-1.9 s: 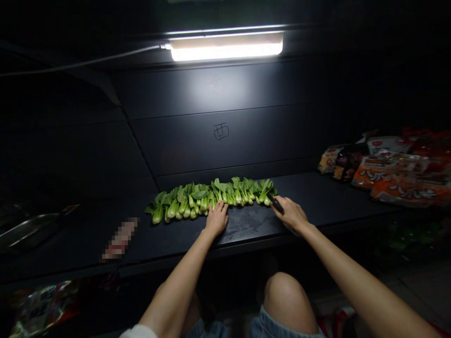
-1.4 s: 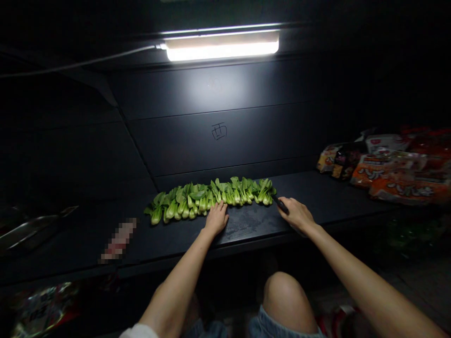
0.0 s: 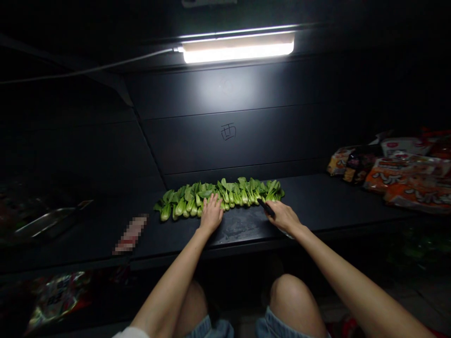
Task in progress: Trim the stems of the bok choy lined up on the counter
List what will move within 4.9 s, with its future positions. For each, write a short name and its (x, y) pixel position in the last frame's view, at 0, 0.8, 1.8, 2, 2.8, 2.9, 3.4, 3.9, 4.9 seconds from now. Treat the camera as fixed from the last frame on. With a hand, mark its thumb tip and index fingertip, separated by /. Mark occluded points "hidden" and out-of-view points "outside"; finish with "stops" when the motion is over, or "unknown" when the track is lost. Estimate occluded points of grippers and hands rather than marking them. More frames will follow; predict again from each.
black-handled knife: (269, 209) (256, 210) (247, 213) (245, 213) (229, 211) (228, 211) (220, 213) (216, 213) (206, 213)
left hand: (221, 209)/(222, 199) (214, 212)/(213, 200) (214, 214)/(213, 200) (213, 213)/(213, 200) (201, 215)/(201, 204) (201, 216)/(201, 204) (198, 217)/(198, 205) (195, 217)/(195, 206) (188, 216)/(186, 205)
right hand: (267, 211)/(264, 207) (254, 212)/(252, 207) (244, 214)/(243, 208) (243, 213)/(242, 209) (225, 212)/(226, 208) (223, 213)/(225, 208) (218, 215)/(217, 211) (213, 215)/(213, 211) (205, 215)/(205, 212)

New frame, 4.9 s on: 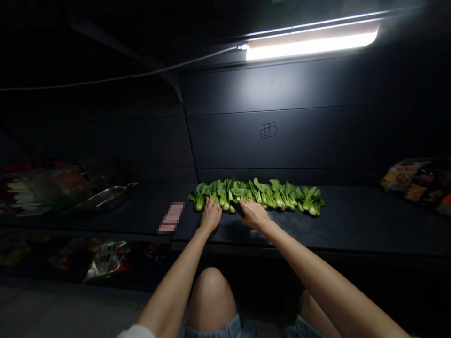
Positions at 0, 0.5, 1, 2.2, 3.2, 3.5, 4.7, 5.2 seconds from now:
black-handled knife: (241, 209) (235, 208) (231, 207) (238, 209) (257, 209) (259, 210) (271, 210) (276, 212)
left hand: (219, 209)/(218, 198) (217, 211)/(214, 198) (212, 211)/(209, 199) (216, 210)/(211, 197) (231, 209)/(228, 196) (233, 210)/(232, 195) (234, 198)/(230, 184) (249, 209)/(248, 197)
right hand: (240, 211)/(240, 208) (235, 210)/(234, 207) (228, 209)/(229, 207) (239, 210)/(238, 208) (259, 211)/(256, 207) (260, 211)/(258, 208) (273, 214)/(269, 208) (279, 215)/(274, 210)

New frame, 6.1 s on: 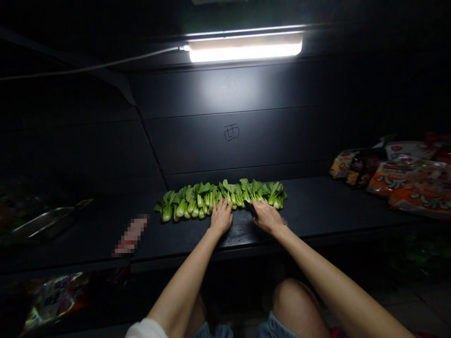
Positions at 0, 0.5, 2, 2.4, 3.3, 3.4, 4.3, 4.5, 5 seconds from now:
black-handled knife: (254, 211) (258, 211) (269, 212) (275, 211) (287, 210) (287, 210) (286, 210) (287, 211) (275, 209)
left hand: (232, 214)/(232, 202) (237, 214)/(235, 201) (245, 215)/(244, 203) (248, 214)/(248, 201) (250, 215)/(251, 201) (249, 216)/(251, 201) (250, 216)/(251, 201) (250, 216)/(251, 201) (243, 213)/(244, 199)
right hand: (256, 213)/(252, 208) (260, 213)/(257, 209) (272, 215)/(269, 209) (278, 214)/(275, 209) (287, 211)/(287, 208) (288, 211)/(288, 208) (286, 212)/(287, 209) (288, 211)/(288, 209) (276, 211)/(275, 207)

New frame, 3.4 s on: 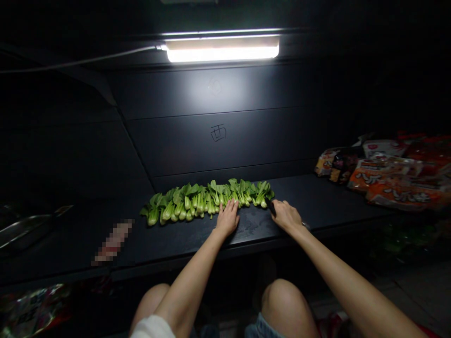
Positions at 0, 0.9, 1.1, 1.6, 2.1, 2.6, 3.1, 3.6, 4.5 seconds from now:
black-handled knife: (273, 208) (272, 209) (272, 209) (261, 208) (250, 208) (239, 210) (233, 211) (225, 214) (212, 216)
left hand: (237, 216)/(239, 201) (238, 216)/(239, 201) (237, 216)/(239, 201) (230, 214)/(232, 199) (215, 213)/(217, 200) (206, 212)/(207, 200) (201, 216)/(201, 202) (200, 218)/(198, 204) (189, 220)/(189, 206)
right hand: (273, 209)/(274, 207) (272, 210)/(273, 207) (273, 210)/(274, 208) (262, 210)/(262, 206) (250, 210)/(250, 206) (241, 212)/(240, 208) (234, 213)/(233, 210) (227, 216)/(226, 212) (213, 218)/(212, 214)

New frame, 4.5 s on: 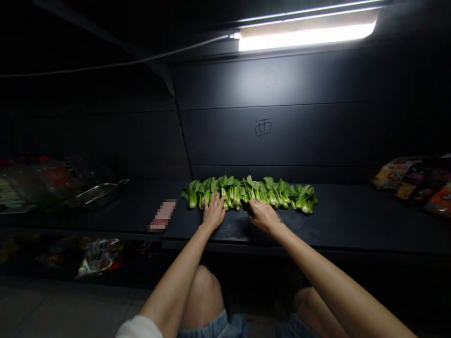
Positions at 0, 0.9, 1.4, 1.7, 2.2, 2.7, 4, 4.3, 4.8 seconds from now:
black-handled knife: (250, 210) (241, 210) (235, 209) (232, 209) (232, 208) (226, 208) (231, 207) (238, 207) (248, 208)
left hand: (224, 209)/(224, 196) (221, 211)/(220, 198) (220, 212)/(218, 197) (216, 207)/(215, 196) (211, 206)/(206, 195) (210, 207)/(207, 195) (210, 201)/(206, 191) (214, 203)/(211, 195) (222, 201)/(222, 193)
right hand: (251, 212)/(250, 208) (242, 212)/(240, 208) (236, 211)/(235, 207) (232, 210)/(232, 207) (232, 208)/(232, 206) (227, 210)/(226, 207) (230, 207)/(231, 205) (238, 207)/(238, 206) (249, 210)/(247, 207)

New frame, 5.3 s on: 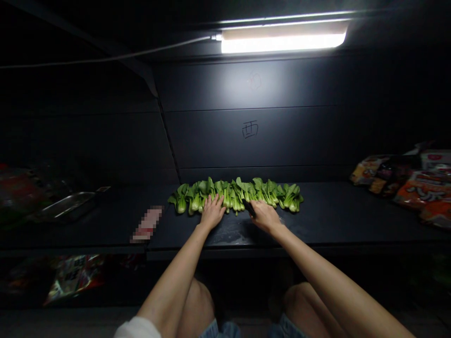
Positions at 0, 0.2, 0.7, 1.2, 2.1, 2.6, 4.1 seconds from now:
black-handled knife: (252, 210) (255, 211) (258, 211) (263, 210) (281, 212) (290, 212) (307, 212)
left hand: (224, 207)/(223, 196) (226, 207)/(225, 195) (228, 206)/(228, 196) (231, 206)/(231, 196) (247, 208)/(247, 196) (251, 210)/(251, 199) (251, 210)/(251, 199)
right hand: (253, 213)/(251, 208) (256, 213)/(254, 209) (259, 213)/(257, 209) (265, 213)/(262, 208) (283, 215)/(279, 209) (291, 215)/(287, 208) (307, 214)/(306, 211)

